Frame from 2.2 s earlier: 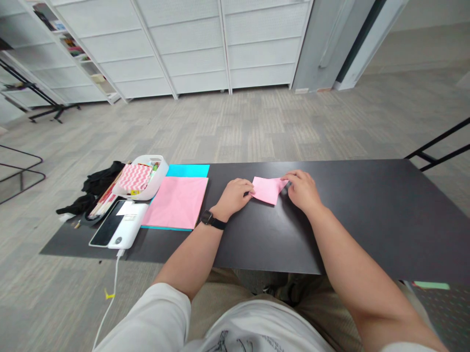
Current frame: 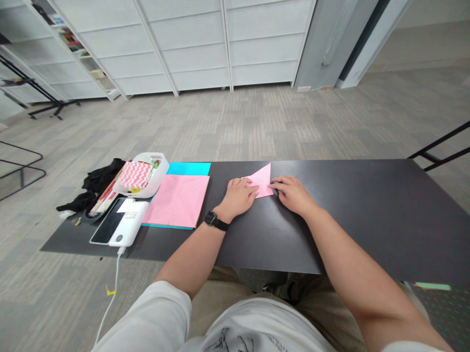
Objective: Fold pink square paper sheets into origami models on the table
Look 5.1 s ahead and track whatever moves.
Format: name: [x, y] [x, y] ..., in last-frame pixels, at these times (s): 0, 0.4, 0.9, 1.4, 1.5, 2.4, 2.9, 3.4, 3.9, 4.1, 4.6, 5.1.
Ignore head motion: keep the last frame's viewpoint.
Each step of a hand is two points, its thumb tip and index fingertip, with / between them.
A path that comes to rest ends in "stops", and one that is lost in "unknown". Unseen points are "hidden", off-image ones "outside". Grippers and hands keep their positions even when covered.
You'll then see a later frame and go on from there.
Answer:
left hand: [257, 194]/[260, 190] [249, 192]/[259, 191] [250, 194]/[263, 192] [256, 201]/[268, 198] [258, 202]/[267, 200] [267, 203]/[266, 195] [265, 201]/[265, 192] [265, 198]/[269, 192] [262, 195]/[269, 190] [262, 196]/[268, 190] [266, 202]/[268, 190] [268, 208]/[269, 192]
right hand: [281, 191]/[267, 187] [279, 191]/[266, 186] [278, 189]/[266, 187] [278, 190]/[271, 190] [277, 190]/[272, 190] [272, 187]/[272, 188] [272, 186]/[270, 186] [270, 186]/[269, 185] [269, 192]/[270, 187] [267, 200]/[270, 186] [268, 198]/[270, 186] [272, 186]/[280, 176]

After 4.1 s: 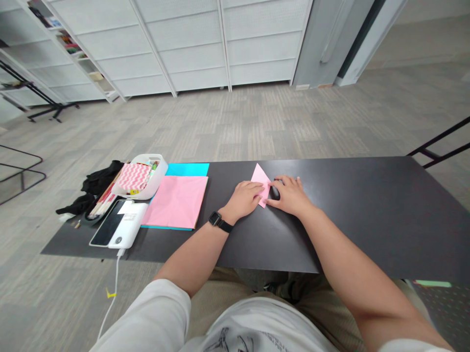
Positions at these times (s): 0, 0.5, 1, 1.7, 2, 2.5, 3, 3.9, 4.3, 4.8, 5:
left hand: [260, 196]/[267, 189] [265, 202]/[267, 190] [267, 207]/[268, 192] [264, 200]/[264, 181] [241, 187]/[249, 183] [247, 189]/[254, 187] [253, 193]/[254, 190] [254, 192]/[252, 190] [253, 190]/[252, 189] [256, 197]/[253, 191] [258, 203]/[253, 190]
right hand: [266, 200]/[268, 186] [267, 198]/[269, 186] [270, 185]/[278, 176] [269, 192]/[266, 190] [272, 190]/[269, 187] [269, 193]/[268, 187] [268, 196]/[265, 193] [267, 197]/[261, 196] [262, 198]/[259, 194] stops

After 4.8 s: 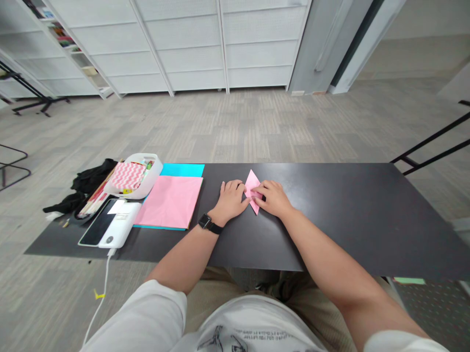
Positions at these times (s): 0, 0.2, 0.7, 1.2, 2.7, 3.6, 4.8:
folded pink origami paper: [252, 189] [253, 190] [252, 189] [252, 191] [251, 196] [252, 208] [253, 204]
left hand: [249, 199]/[246, 193] [251, 204]/[247, 192] [254, 212]/[247, 193] [258, 222]/[255, 201] [252, 214]/[257, 208] [248, 205]/[253, 194] [253, 217]/[255, 212]
right hand: [254, 198]/[252, 193] [255, 197]/[251, 195] [255, 197]/[251, 196] [256, 197]/[251, 195] [258, 195]/[254, 191] [259, 207]/[255, 202] [263, 213]/[252, 207]

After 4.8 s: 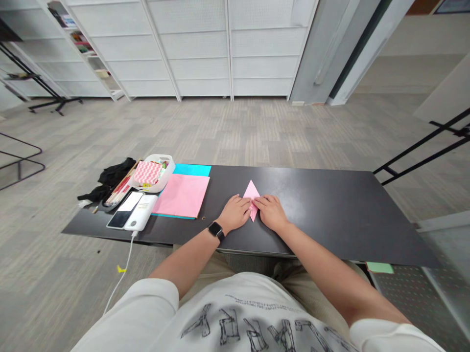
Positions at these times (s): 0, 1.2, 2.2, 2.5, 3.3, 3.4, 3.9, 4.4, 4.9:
left hand: [252, 209]/[254, 206] [251, 210]/[252, 208] [249, 209]/[252, 204] [248, 209]/[250, 199] [247, 209]/[245, 202] [243, 208]/[245, 200] [246, 209]/[253, 207] stops
right hand: [260, 207]/[251, 202] [266, 208]/[255, 203] [268, 206]/[258, 202] [260, 209]/[254, 202] [261, 209]/[259, 206] [263, 207]/[260, 205] [263, 206]/[257, 205] [270, 205]/[260, 202] [269, 206]/[260, 201]

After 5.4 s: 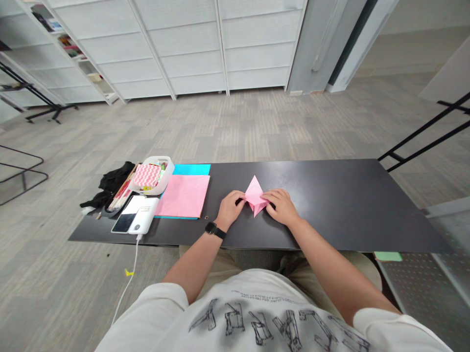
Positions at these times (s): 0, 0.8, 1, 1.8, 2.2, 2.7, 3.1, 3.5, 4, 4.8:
left hand: [243, 200]/[246, 200] [242, 201]/[247, 198] [243, 200]/[247, 198] [245, 200]/[248, 191] [253, 201]/[255, 196] [251, 197]/[253, 199] [244, 199]/[252, 196] [245, 201]/[246, 202] [251, 204]/[252, 203] [258, 199]/[257, 198]
right hand: [268, 204]/[260, 198] [266, 202]/[259, 201] [265, 203]/[259, 200] [266, 197]/[265, 201] [263, 194]/[261, 193] [274, 199]/[263, 201] [272, 197]/[261, 198] [274, 193]/[263, 187] [265, 198]/[263, 199] [271, 191]/[268, 191]

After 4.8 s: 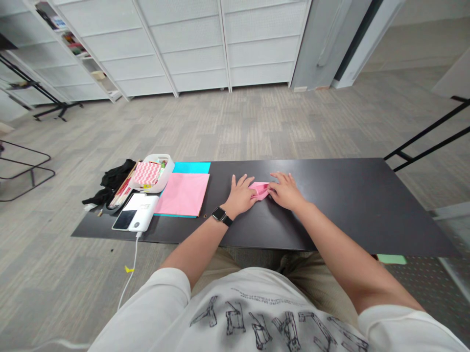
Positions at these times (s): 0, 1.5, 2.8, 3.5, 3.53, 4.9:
left hand: [257, 199]/[256, 197] [261, 201]/[260, 199] [262, 214]/[263, 203] stops
right hand: [271, 191]/[268, 190] [276, 198]/[269, 192] [272, 204]/[262, 197] [266, 206]/[260, 199] [266, 205]/[260, 199] [272, 200]/[267, 196]

